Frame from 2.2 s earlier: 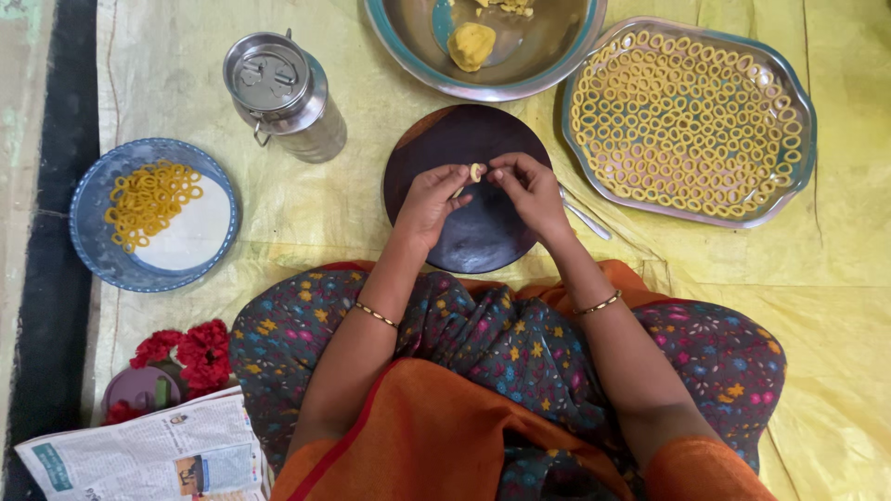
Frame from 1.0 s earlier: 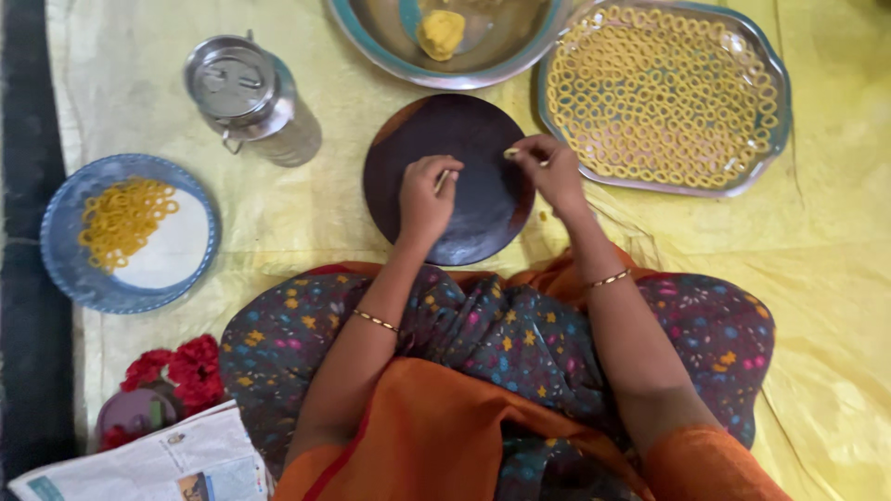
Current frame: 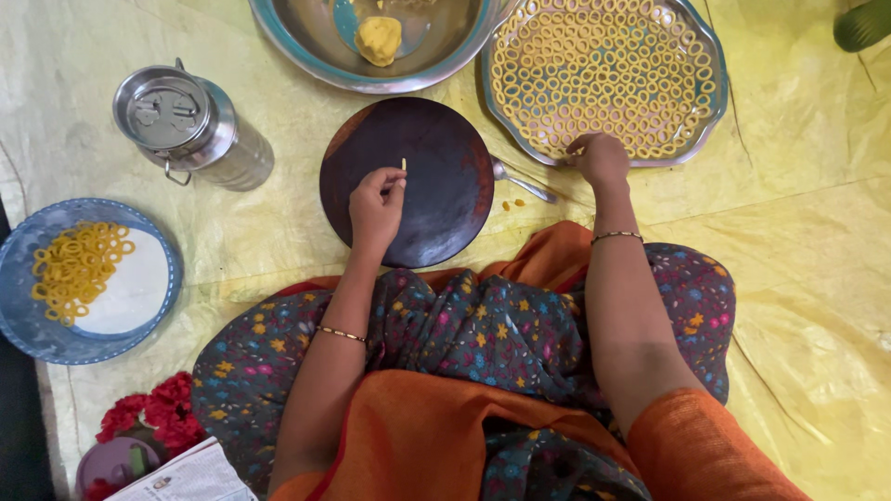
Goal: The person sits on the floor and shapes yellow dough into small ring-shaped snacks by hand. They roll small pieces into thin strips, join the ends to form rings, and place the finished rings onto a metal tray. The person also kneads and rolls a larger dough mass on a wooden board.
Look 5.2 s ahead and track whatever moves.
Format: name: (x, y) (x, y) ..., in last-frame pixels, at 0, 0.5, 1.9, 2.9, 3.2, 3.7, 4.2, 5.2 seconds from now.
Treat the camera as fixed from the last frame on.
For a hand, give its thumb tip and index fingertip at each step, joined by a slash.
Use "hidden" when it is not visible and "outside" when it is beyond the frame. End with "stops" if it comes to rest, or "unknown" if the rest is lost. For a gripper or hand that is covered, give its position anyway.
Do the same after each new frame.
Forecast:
steel tray of dough rings: (604, 72) (604, 72) (609, 88) (613, 100) stops
small yellow dough ring: (576, 152) (574, 156) hidden (490, 167) (491, 167) (486, 155) (482, 142) hidden
small thin piece of yellow dough: (404, 166) (403, 166) (396, 184) (404, 178) (424, 187) (424, 190) hidden hidden
left hand: (402, 180)/(404, 172) (402, 181)/(403, 172) (385, 175)/(384, 168) (400, 177)/(403, 179) (409, 182)/(411, 183) (410, 194)/(404, 176) (449, 183)/(424, 139) (456, 160)/(435, 110)
right hand: (568, 161)/(570, 152) (583, 159)/(572, 151) (576, 175)/(594, 166) (476, 178)/(487, 170) (478, 180)/(486, 168) (451, 184)/(450, 169) (473, 141)/(471, 131) (471, 140)/(473, 129)

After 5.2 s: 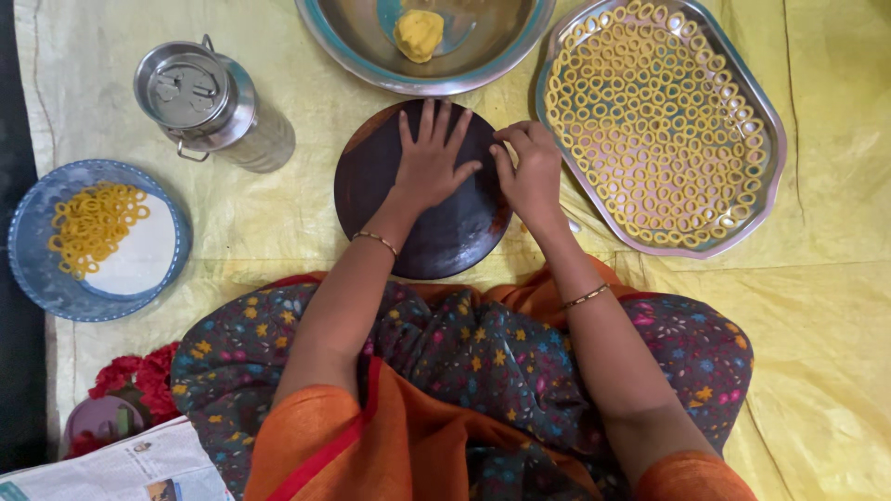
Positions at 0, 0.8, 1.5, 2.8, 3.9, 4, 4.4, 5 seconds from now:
small thin piece of yellow dough: hidden hidden hidden (450, 207) (443, 200) (445, 195) (443, 182) (436, 175)
left hand: (480, 164)/(466, 109) (466, 169)/(456, 115) (466, 174)/(452, 117) (442, 216)/(446, 190) (437, 195)/(453, 205) (435, 197)/(449, 204) (430, 187)/(432, 192) (428, 187)/(432, 186)
right hand: (495, 147)/(499, 137) (493, 153)/(495, 143) (489, 160)/(491, 152) (466, 195)/(458, 185) (464, 183)/(461, 176) (468, 179)/(463, 172) (460, 189)/(455, 177) (455, 189)/(450, 185)

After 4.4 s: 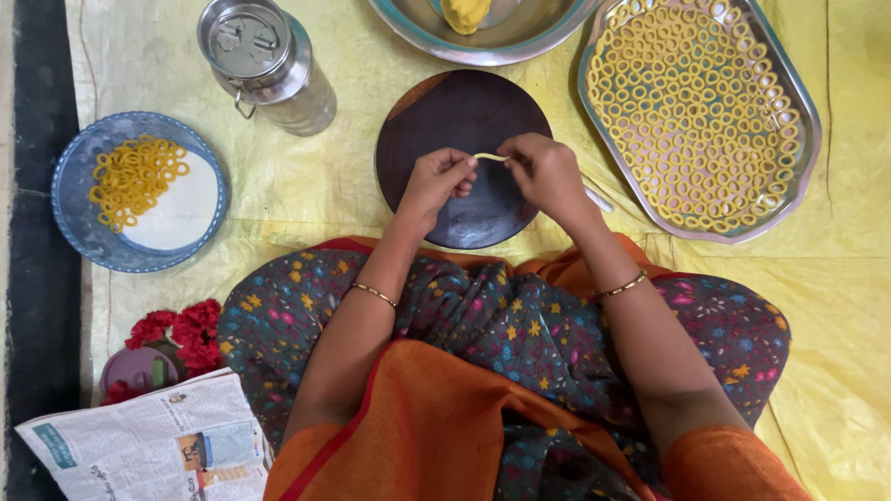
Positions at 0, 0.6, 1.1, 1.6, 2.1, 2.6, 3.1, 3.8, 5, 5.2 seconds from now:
small thin piece of yellow dough: (489, 157) (484, 149) (489, 160) (480, 169) (481, 178) (490, 166) (483, 166) (478, 176) (477, 161) (478, 165)
left hand: (473, 162)/(473, 167) (473, 161)/(476, 160) (483, 165)/(484, 162) (471, 164)/(476, 169) (473, 172)/(475, 178) (462, 177)/(453, 161) (482, 168)/(480, 160) (474, 158)/(479, 172) (460, 150)/(474, 160) (467, 153)/(479, 160)
right hand: (509, 163)/(505, 151) (504, 162)/(501, 158) (497, 163)/(499, 145) (518, 137)/(527, 124) (484, 177)/(479, 167) (493, 166)/(492, 149) (501, 150)/(493, 141) (489, 168)/(484, 148) (495, 155)/(492, 141) (496, 154)/(492, 141)

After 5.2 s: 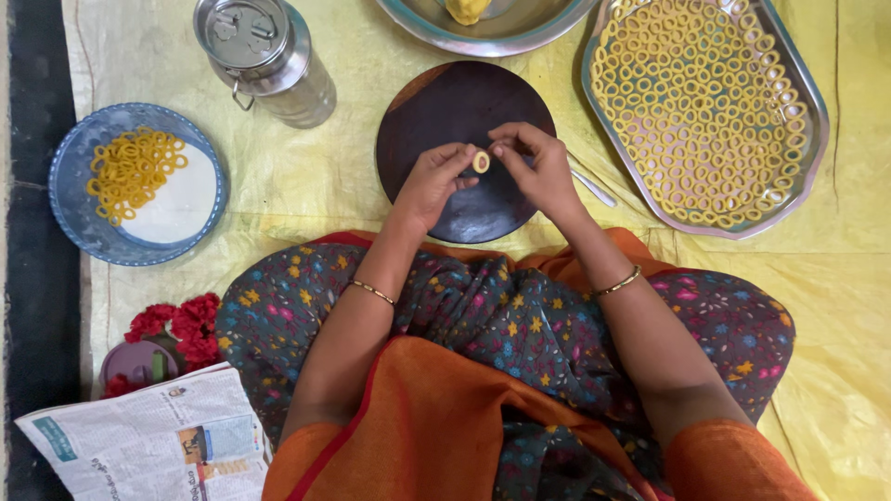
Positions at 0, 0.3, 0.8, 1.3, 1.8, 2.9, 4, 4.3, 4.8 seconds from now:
left hand: (469, 148)/(482, 156) (477, 157)/(485, 160) (479, 167)/(485, 157) (475, 159)/(479, 157) (466, 148)/(474, 157) (477, 163)/(485, 164) (468, 153)/(474, 155) (472, 159)/(477, 156) (476, 173)/(475, 159)

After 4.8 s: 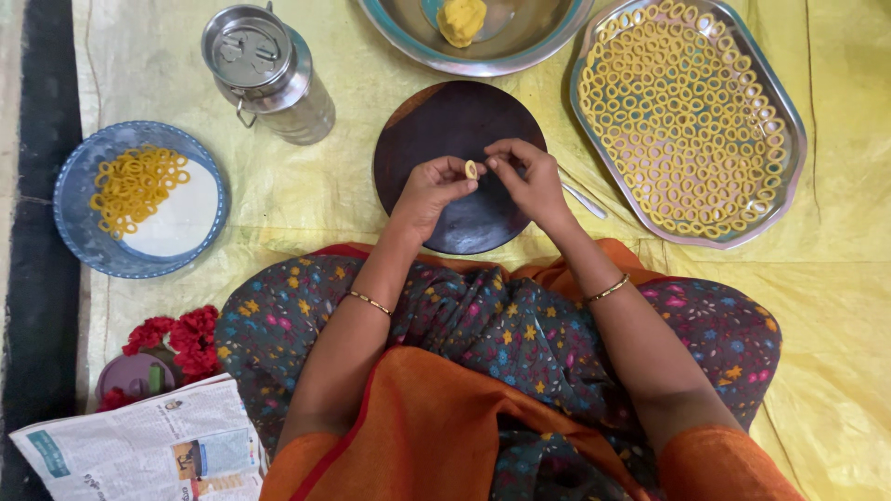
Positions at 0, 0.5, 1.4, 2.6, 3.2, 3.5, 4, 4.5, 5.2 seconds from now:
large yellow dough lump: (461, 21) (461, 21) (461, 21) (461, 21) (454, 4) outside (470, 159) (469, 168) (477, 168)
small thin piece of yellow dough: (471, 170) (488, 164) (618, 143) hidden hidden hidden hidden hidden hidden
left hand: (473, 185)/(473, 172) (477, 176)/(489, 172) (477, 172)/(481, 168) (457, 160)/(456, 149) (445, 153)/(449, 138) (440, 139)/(439, 125) (426, 139)/(423, 125) (445, 163)/(447, 156) (481, 190)/(465, 140)
right hand: (492, 163)/(490, 152) (495, 169)/(494, 162) (608, 139)/(611, 133) (553, 78)/(558, 68) (449, 17)/outside (468, 1)/outside (473, 186)/(457, 167) (485, 201)/(471, 182) (484, 190)/(490, 138)

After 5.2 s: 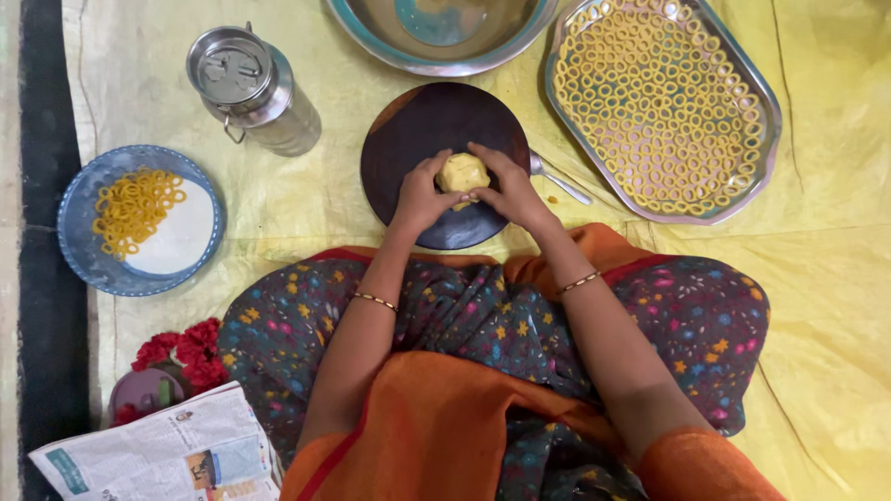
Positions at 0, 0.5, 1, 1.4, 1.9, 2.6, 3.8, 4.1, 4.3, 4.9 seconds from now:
large yellow dough lump: (462, 175) (463, 174) (462, 174) (446, 176) (427, 147) (457, 186) (465, 224) (445, 158) (431, 115) (461, 133)
left hand: (468, 196)/(450, 149) (457, 179)/(450, 161) (447, 192)/(455, 156) (391, 181)/(377, 156) (410, 204)/(371, 157) (408, 200)/(367, 154) (411, 196)/(359, 153) stops
right hand: (471, 196)/(471, 145) (476, 177)/(464, 145) (476, 160)/(469, 139) (415, 213)/(411, 177) (413, 157)/(420, 137) (441, 232)/(434, 201) (464, 243)/(446, 229) (437, 176)/(431, 157) (423, 134)/(422, 108) (452, 158)/(448, 134)

